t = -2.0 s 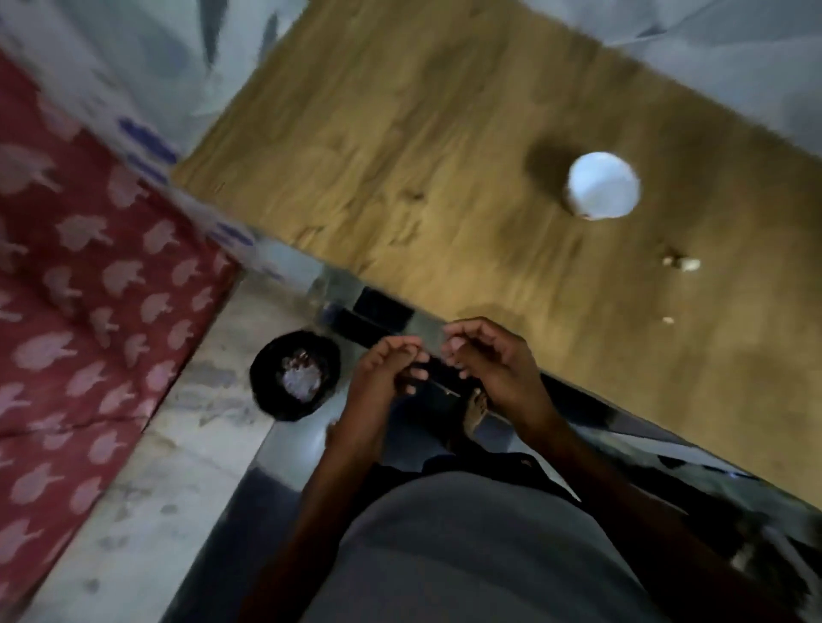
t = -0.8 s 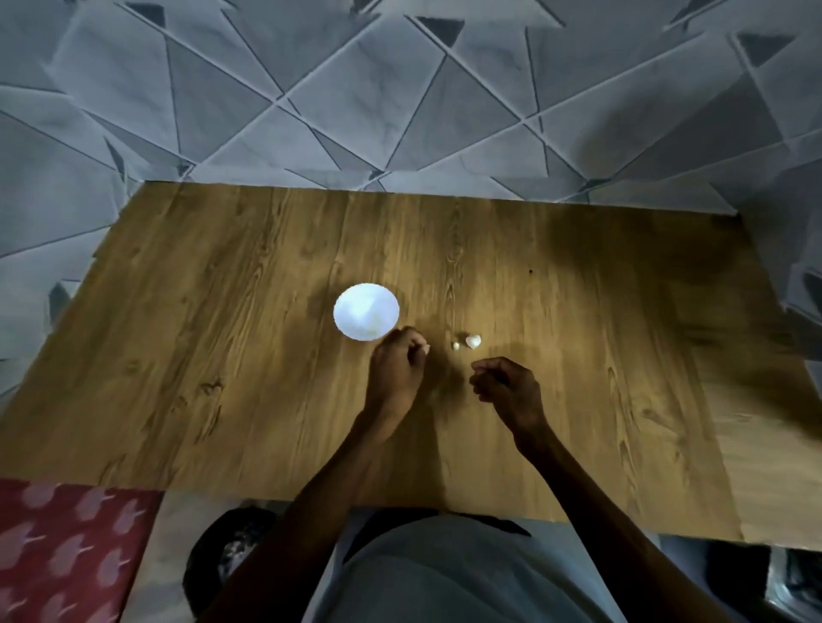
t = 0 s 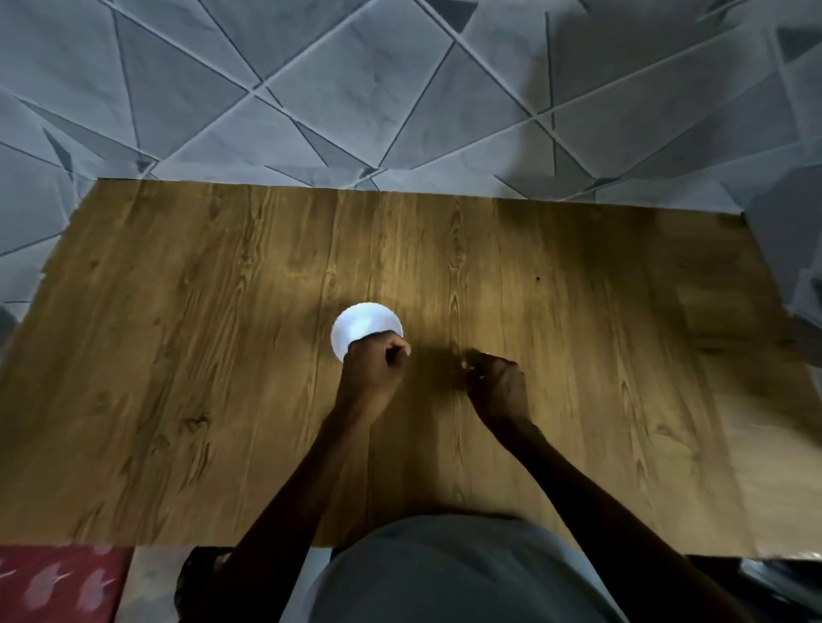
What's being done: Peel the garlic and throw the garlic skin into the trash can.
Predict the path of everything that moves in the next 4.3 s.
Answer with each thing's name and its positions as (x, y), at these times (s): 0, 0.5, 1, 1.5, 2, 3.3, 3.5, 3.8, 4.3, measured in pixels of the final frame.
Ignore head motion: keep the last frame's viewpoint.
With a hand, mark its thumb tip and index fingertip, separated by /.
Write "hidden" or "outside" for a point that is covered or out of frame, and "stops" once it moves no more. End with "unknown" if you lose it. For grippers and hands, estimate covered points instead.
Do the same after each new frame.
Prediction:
small garlic clove: (464, 365) hidden hidden hidden hidden (460, 396) (453, 395) (450, 387) hidden
left hand: (400, 350)/(408, 355) (430, 385)/(430, 381) (442, 407)/(440, 401) (440, 406)/(440, 403) (439, 405)/(439, 402) (456, 399)/(458, 385) (455, 394)/(456, 381) (442, 392)/(442, 379) (436, 392)/(436, 378)
right hand: (468, 366)/(463, 361) (470, 375)/(461, 377) (501, 412)/(487, 414) (498, 405)/(488, 398) (493, 399)/(484, 390) (471, 397)/(476, 389) (474, 397)/(475, 390) (465, 391)/(462, 386) (462, 381)/(455, 371)

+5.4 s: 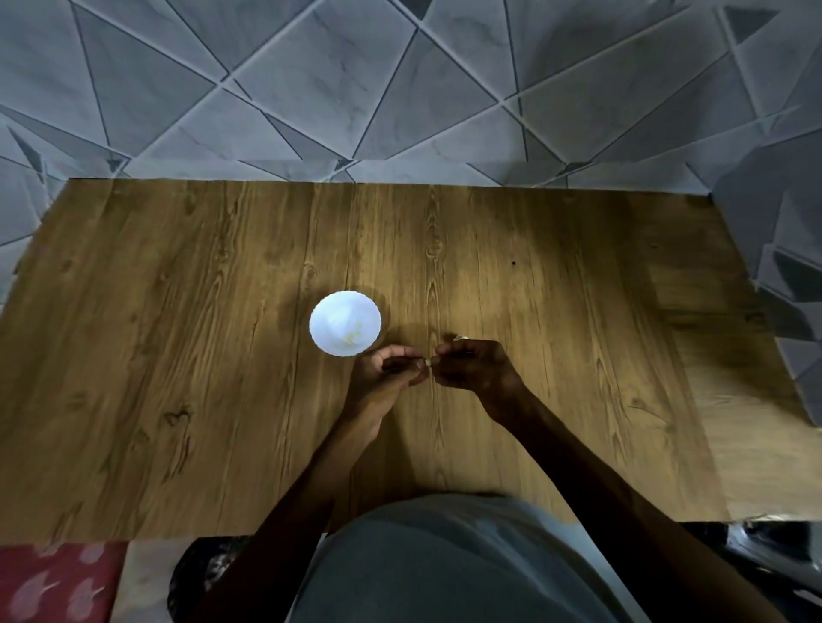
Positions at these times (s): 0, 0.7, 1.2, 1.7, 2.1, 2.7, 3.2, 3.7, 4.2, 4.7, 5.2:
left hand: (421, 367)/(421, 355) (427, 367)/(428, 359) (426, 363)/(431, 362) (429, 365)/(431, 357) (430, 369)/(435, 357) (435, 370)/(441, 357) (439, 367)/(442, 368) (435, 370)/(434, 366) (434, 366)/(436, 368) (428, 358)/(437, 366) (427, 364)/(433, 366)
right hand: (437, 364)/(437, 355) (442, 360)/(445, 353) (437, 354)/(445, 350) (441, 358)/(449, 353) (441, 361)/(446, 359) (448, 356)/(452, 353) (448, 358)/(454, 353) (444, 357)/(446, 351) (444, 360)/(444, 355) (445, 363)/(439, 350) (445, 362)/(448, 348)

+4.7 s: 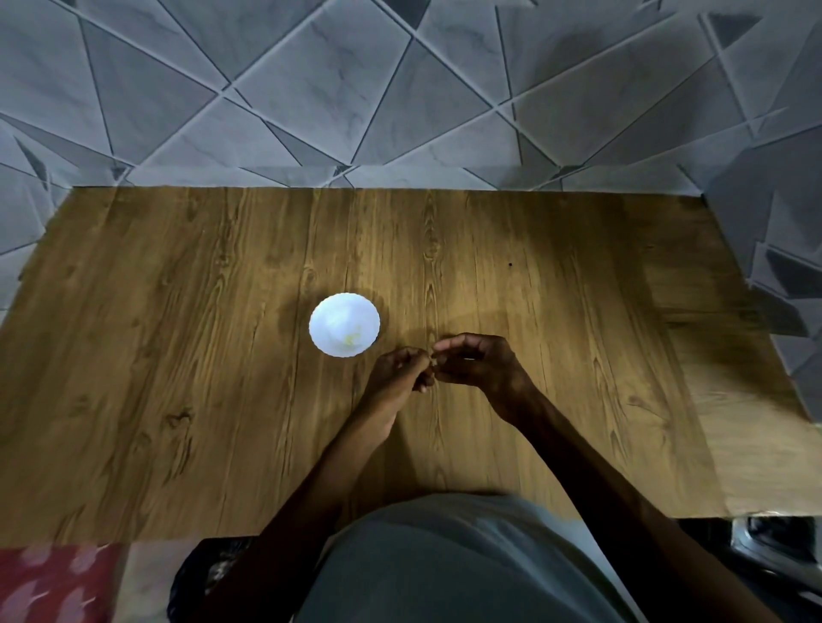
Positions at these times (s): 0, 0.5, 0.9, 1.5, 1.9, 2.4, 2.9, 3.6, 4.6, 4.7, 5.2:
small garlic clove: (432, 361) (435, 365) (437, 363) (441, 363) (434, 364) (435, 365) (434, 368) (462, 383) stops
left hand: (426, 357)/(435, 365) (426, 363)/(431, 365) (428, 363)/(431, 360) (438, 364)/(437, 362) (430, 365)/(431, 362) (429, 367)/(433, 363) (429, 370)/(433, 367) (418, 386)/(421, 391) (379, 382)/(388, 381) (377, 386)/(386, 385) (375, 388)/(389, 389)
right hand: (443, 362)/(437, 349) (443, 360)/(446, 347) (438, 358)/(448, 342) (443, 358)/(448, 351) (442, 368)/(436, 359) (444, 364)/(439, 358) (444, 370)/(439, 365) (464, 381)/(462, 380) (429, 398)/(417, 379) (429, 410)/(419, 407) (407, 405)/(405, 407)

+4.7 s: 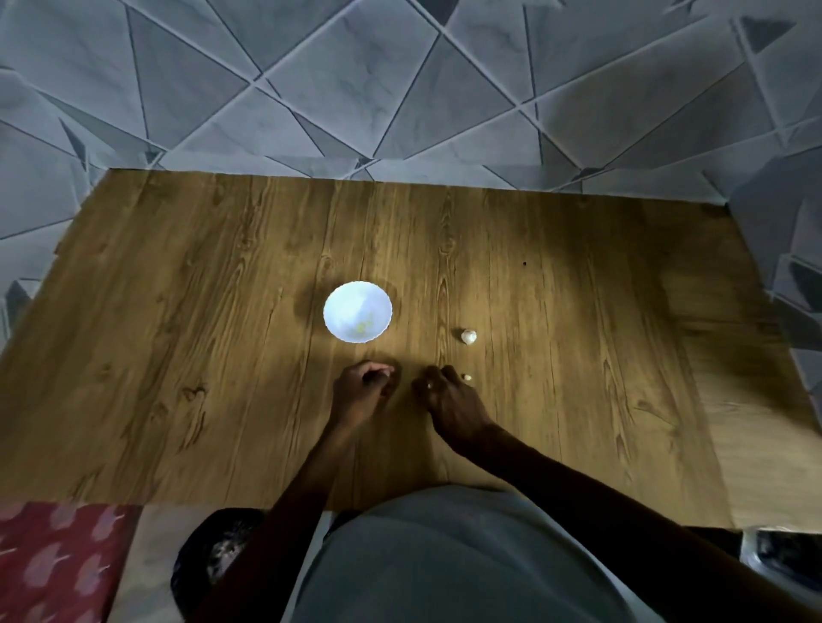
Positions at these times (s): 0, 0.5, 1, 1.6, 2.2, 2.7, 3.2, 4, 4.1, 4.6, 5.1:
garlic skin scraps: hidden (400, 391) (388, 400) (356, 408) (260, 505) (175, 592) hidden hidden hidden hidden hidden
left hand: (386, 374)/(395, 373) (383, 375)/(398, 377) (383, 381)/(387, 384) (353, 384)/(362, 387) (325, 404)/(335, 401) (163, 591)/(165, 570) (183, 611)/(208, 581) outside (85, 615)/(84, 613) (367, 441)/(375, 439) (479, 380)/(485, 371)
right hand: (435, 400)/(425, 397) (414, 393)/(412, 396) (426, 385)/(415, 386) (413, 398)/(411, 398) (330, 460)/(318, 448) (123, 607)/(112, 620) (197, 609)/(207, 600) (116, 613)/(107, 613) (137, 584)/(125, 585) (426, 430)/(417, 426) (512, 367)/(503, 361)

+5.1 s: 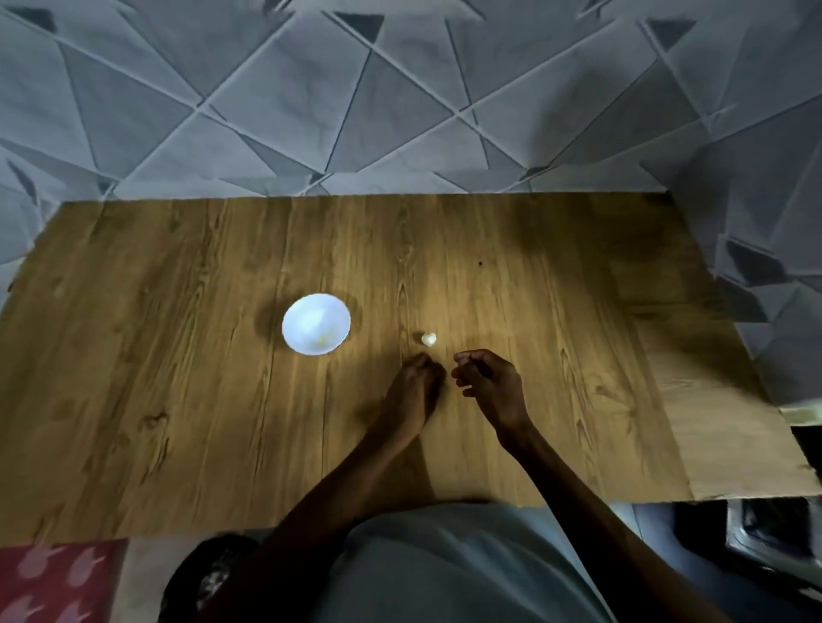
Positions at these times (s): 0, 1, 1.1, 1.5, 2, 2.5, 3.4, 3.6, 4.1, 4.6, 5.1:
small garlic clove: hidden hidden hidden hidden hidden hidden hidden (422, 357) (418, 363) (413, 370) (408, 377)
left hand: (439, 379)/(446, 370) (326, 326)/(329, 326) (323, 314)/(333, 317) (408, 344)/(409, 331) (417, 349)/(413, 340) (421, 342)/(419, 340) (415, 350)/(418, 342) (419, 359)/(419, 352) (397, 393)/(393, 364) (400, 401)/(386, 362) (399, 387)/(402, 380)
right hand: (467, 363)/(458, 359) (427, 331)/(421, 332) (441, 333)/(437, 329) (427, 333)/(424, 328) (430, 343)/(427, 333) (429, 344)/(429, 342) (433, 339)/(427, 335) (432, 360)/(426, 355) (437, 393)/(430, 390) (431, 378)/(425, 371) (413, 378)/(410, 378)

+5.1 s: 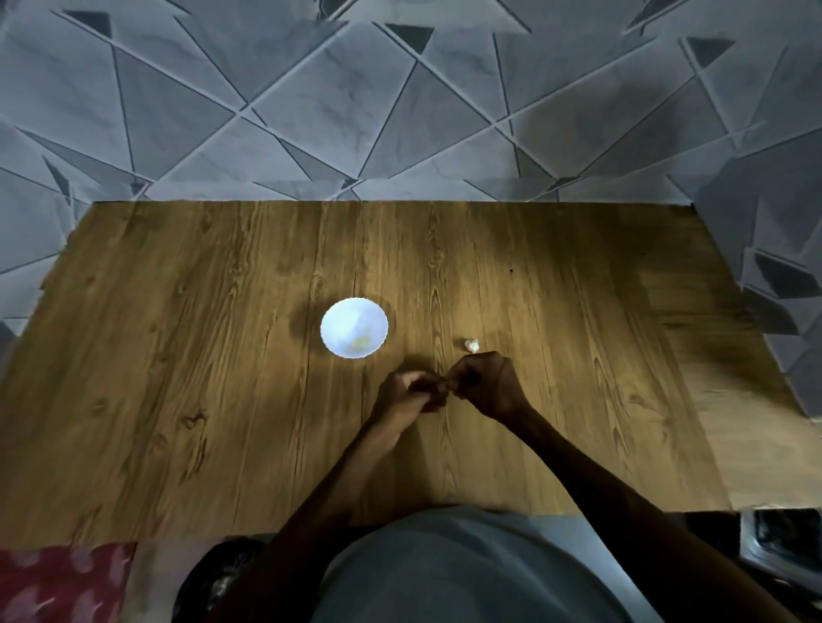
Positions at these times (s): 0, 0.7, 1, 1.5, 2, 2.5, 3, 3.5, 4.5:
small garlic clove: (448, 383) (454, 378) (452, 372) (453, 373) (445, 370) (438, 368) (440, 368) (437, 370) (441, 359)
left hand: (439, 392)/(441, 385) (451, 379)/(455, 372) (439, 381)/(448, 372) (446, 375)/(448, 367) (439, 372)/(442, 364) (437, 380)/(435, 366) (437, 379)/(436, 364) (435, 382)/(432, 366) (433, 362)/(436, 356)
right hand: (452, 384)/(451, 383) (471, 379)/(459, 373) (455, 372)/(456, 366) (465, 374)/(456, 364) (459, 372)/(448, 364) (445, 368)/(441, 363) (445, 370)/(443, 364) (441, 371)/(440, 365) (449, 367)/(447, 349)

